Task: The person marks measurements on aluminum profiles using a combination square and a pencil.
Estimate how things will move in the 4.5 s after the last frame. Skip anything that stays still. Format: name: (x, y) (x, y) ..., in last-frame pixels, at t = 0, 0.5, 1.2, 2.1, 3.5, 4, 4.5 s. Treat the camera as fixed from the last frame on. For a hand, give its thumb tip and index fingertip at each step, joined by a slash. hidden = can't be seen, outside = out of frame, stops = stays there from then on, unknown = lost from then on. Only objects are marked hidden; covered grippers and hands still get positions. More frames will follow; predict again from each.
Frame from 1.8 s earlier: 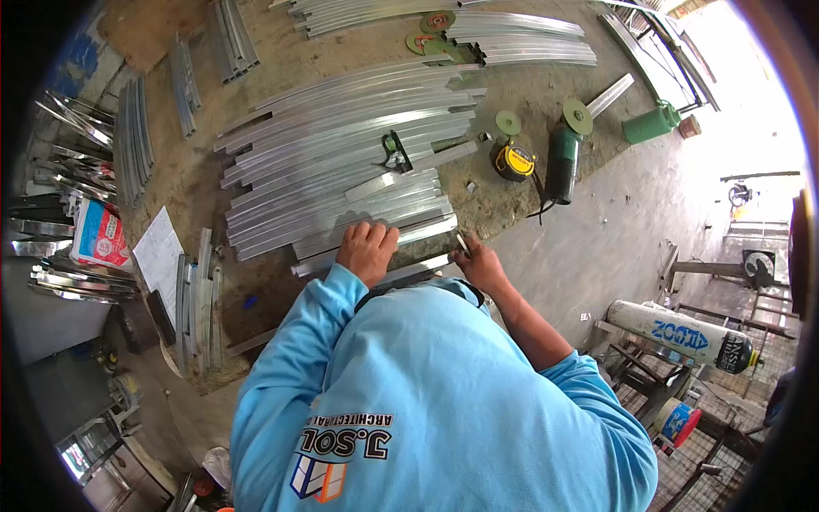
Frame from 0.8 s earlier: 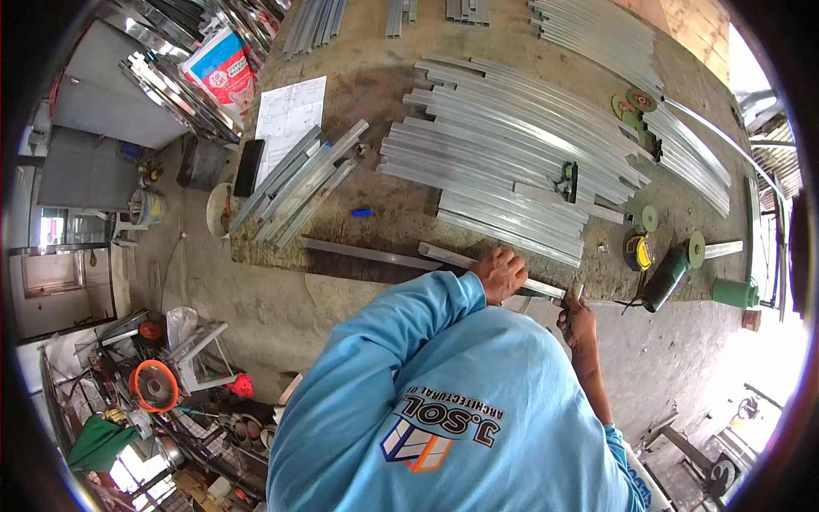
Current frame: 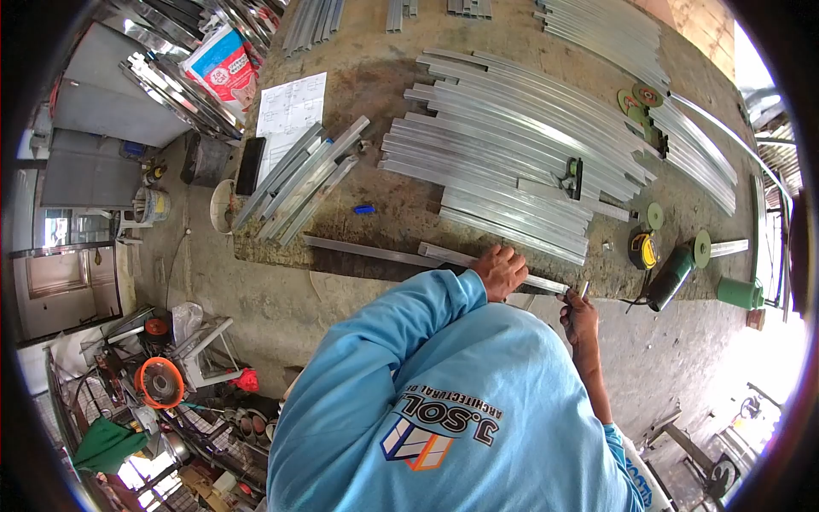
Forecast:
combination square: (573, 195) (573, 195) (573, 195) (573, 195) (578, 181) (634, 270) (617, 331)
white marking pencil: (585, 289) (584, 289) (596, 294) (580, 293) (609, 198) (639, 321) (625, 368)
short aluminum square tube: (496, 270) (496, 270) (499, 270) (501, 271) (475, 170) (470, 153) (470, 153)
short aluminum square tube: (525, 273) (525, 273) (525, 273) (525, 273) (525, 273) (539, 280) (562, 278)
left hand: (515, 299)/(516, 273) (515, 298)/(515, 274) (517, 284)/(523, 275) (514, 284)/(525, 274) (492, 182)/(501, 168) (529, 280)/(535, 263) (554, 284)/(567, 276)
right hand: (571, 291)/(569, 292) (571, 291)/(569, 292) (590, 290)/(578, 296) (573, 303)/(573, 305) (601, 218)/(605, 205) (633, 323)/(631, 322) (620, 366)/(613, 370)

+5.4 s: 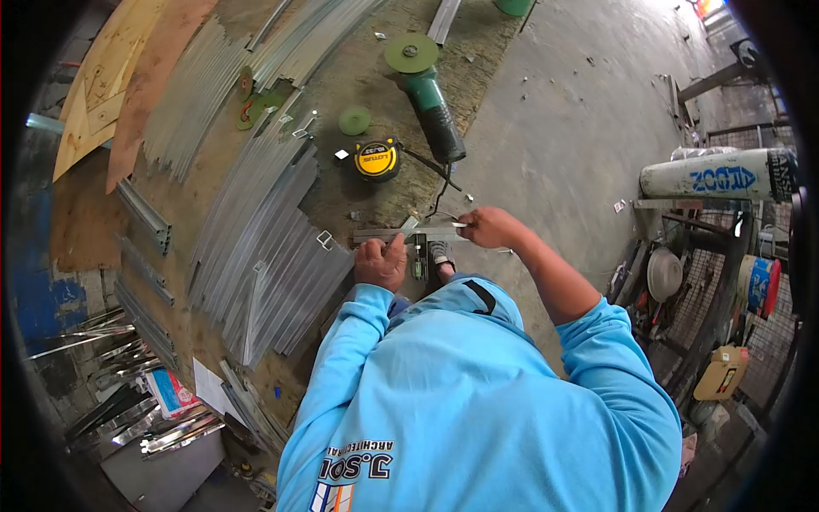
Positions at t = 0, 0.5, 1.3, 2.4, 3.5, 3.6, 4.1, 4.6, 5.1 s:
combination square: (417, 239) (417, 237) (416, 236) (398, 241) (447, 197) (417, 203) (450, 157) (408, 217) (394, 218)
white marking pencil: (459, 225) (455, 219) (455, 219) (396, 229) (493, 215) (460, 222) (495, 201) (451, 238) (433, 230)
short aluminum square tube: (381, 260) (381, 257) (380, 253) (358, 266) (385, 258) (384, 259) (371, 277) (371, 277) (395, 257)
left hand: (403, 250)/(403, 235) (397, 249)/(405, 233) (399, 247)/(404, 233) (397, 246)/(397, 236) (391, 263)/(384, 253) (391, 261)/(384, 255) (359, 214)/(338, 207) (350, 198)/(328, 180) (398, 248)/(397, 218)
right hand: (460, 231)/(457, 227) (457, 224)/(451, 220) (454, 224)/(453, 222) (402, 235)/(396, 225) (486, 221)/(486, 229) (458, 231)/(460, 233) (487, 203)/(487, 210) (449, 244)/(452, 245) (428, 237)/(428, 241)

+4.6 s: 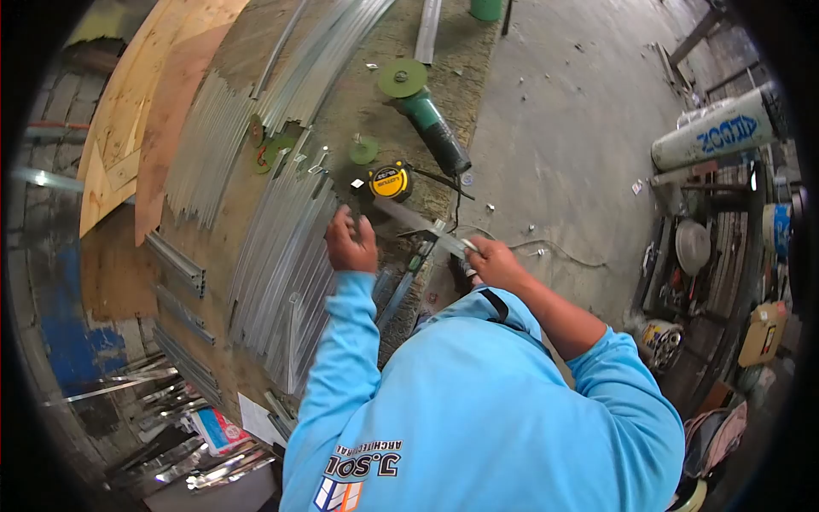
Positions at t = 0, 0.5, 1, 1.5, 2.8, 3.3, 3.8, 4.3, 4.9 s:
combination square: (426, 232) (414, 235) (421, 237) (416, 233) (419, 234) (414, 231) (414, 231) (443, 195) (427, 294)
white marking pencil: (470, 244) (453, 240) (463, 236) (402, 210) (469, 227) (437, 221) (464, 246) (512, 220) (448, 263)
short aluminum square tube: (397, 294) (419, 270) (419, 272) (417, 268) (419, 272) (414, 270) (410, 272) (401, 286) (390, 300)
left hand: (369, 221)/(346, 208) (423, 263)/(416, 234) (423, 263)/(422, 235) (424, 262)/(421, 233) (423, 262)/(422, 234) (424, 264)/(422, 235) (424, 261)/(419, 234) (406, 294)/(396, 287) (442, 320)/(425, 282)
right hand: (468, 250)/(471, 251) (449, 248)/(449, 252) (457, 248)/(455, 244) (404, 212)/(406, 196) (454, 227)/(455, 223) (426, 225)/(432, 221) (459, 254)/(466, 256) (503, 223)/(491, 210) (425, 272)/(426, 276)

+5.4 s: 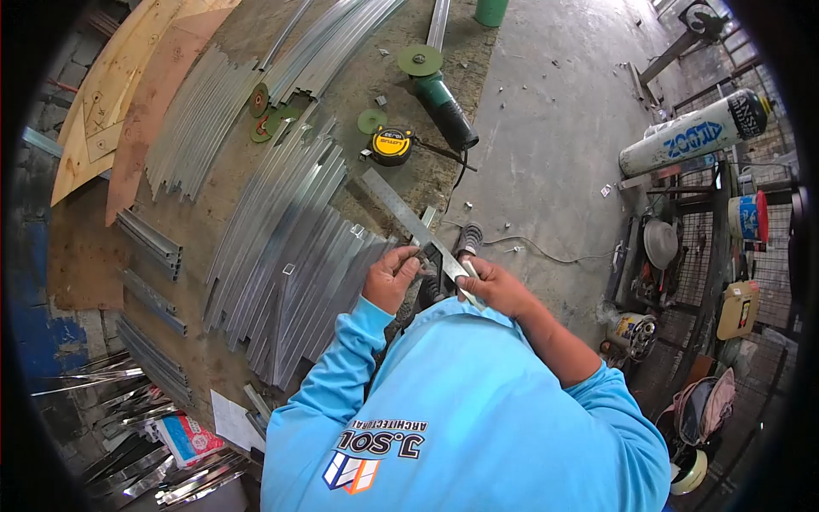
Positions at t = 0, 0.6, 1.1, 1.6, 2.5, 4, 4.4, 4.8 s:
combination square: (424, 241) (412, 285) (431, 219) (403, 219) (403, 219) (410, 218) stops
white marking pencil: (470, 269) (467, 288) (475, 241) (434, 242) (392, 180) (452, 256) (472, 235) (463, 242)
left hand: (414, 260)/(417, 251) (432, 297)/(431, 292) (406, 280)/(392, 269) (406, 276)/(391, 254) (421, 259)/(408, 234) stops
right hand: (458, 279)/(459, 286) (459, 299)/(461, 294) (465, 249)/(464, 254) (427, 248)/(421, 250) (388, 185)/(396, 182) (445, 261)/(446, 265) (460, 231)/(457, 236) (453, 244)/(453, 236)

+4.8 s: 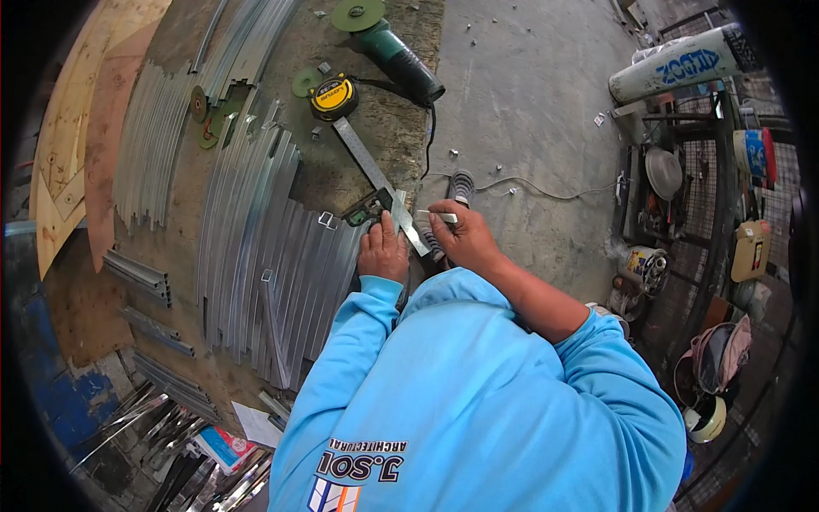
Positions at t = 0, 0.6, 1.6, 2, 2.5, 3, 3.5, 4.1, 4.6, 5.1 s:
combination square: (380, 193) (381, 192) (409, 171) (451, 199) (435, 210) (438, 214) (436, 212) (427, 234) (417, 219) (413, 211)
white marking pencil: (443, 216) (413, 198) (479, 206) (513, 218) (490, 232) (486, 235) (489, 235) (490, 245) (466, 231) (465, 223)
short aluminum square tube: (390, 250) (394, 248) (388, 258) (372, 275) (286, 305) (273, 329) stops
short aluminum square tube: (346, 289) (346, 289) (346, 289) (346, 289) (346, 289) (346, 289) (345, 289) (380, 280) (390, 255) (389, 249)
left hand: (401, 238)/(384, 212) (401, 238)/(386, 212) (390, 279)/(377, 267) (371, 287)/(364, 282) (290, 319)/(274, 315) (306, 304)/(290, 300) (356, 287)/(337, 284) (395, 271)/(381, 258) (421, 256)/(411, 217) (420, 246)/(413, 203)
right hand: (431, 221)/(431, 211) (401, 199)/(404, 189) (470, 213)/(467, 212) (503, 225)/(497, 226) (479, 240)/(484, 248) (477, 243)/(482, 250) (478, 242)/(478, 252) (478, 253)/(485, 261) (456, 239)/(460, 248) (457, 230)/(465, 241)

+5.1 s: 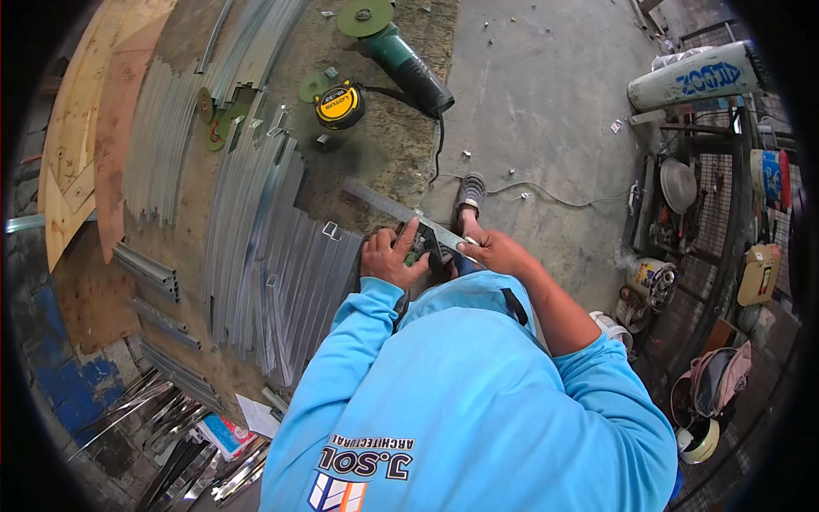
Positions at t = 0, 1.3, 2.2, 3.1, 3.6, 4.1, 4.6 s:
combination square: (417, 227) (406, 216) (488, 179) (381, 286) (433, 228) (426, 231) (424, 240)
white marking pencil: (470, 241) (436, 219) (537, 209) (419, 293) (472, 201) (470, 206) (463, 218)
short aluminum square tube: (393, 261) (403, 256) (388, 264) (364, 308) (380, 287) stops
left hand: (423, 260)/(417, 219) (423, 262)/(414, 217) (400, 262)/(389, 255) (395, 286)/(347, 265) (412, 248)/(382, 250) (422, 244)/(394, 249) (416, 250)/(391, 247)
right hand: (460, 249)/(468, 258) (422, 223)/(418, 211) (521, 215)/(520, 224) (407, 308)/(413, 302) (470, 217)/(480, 210) (465, 221)/(479, 216) (459, 232)/(469, 226)

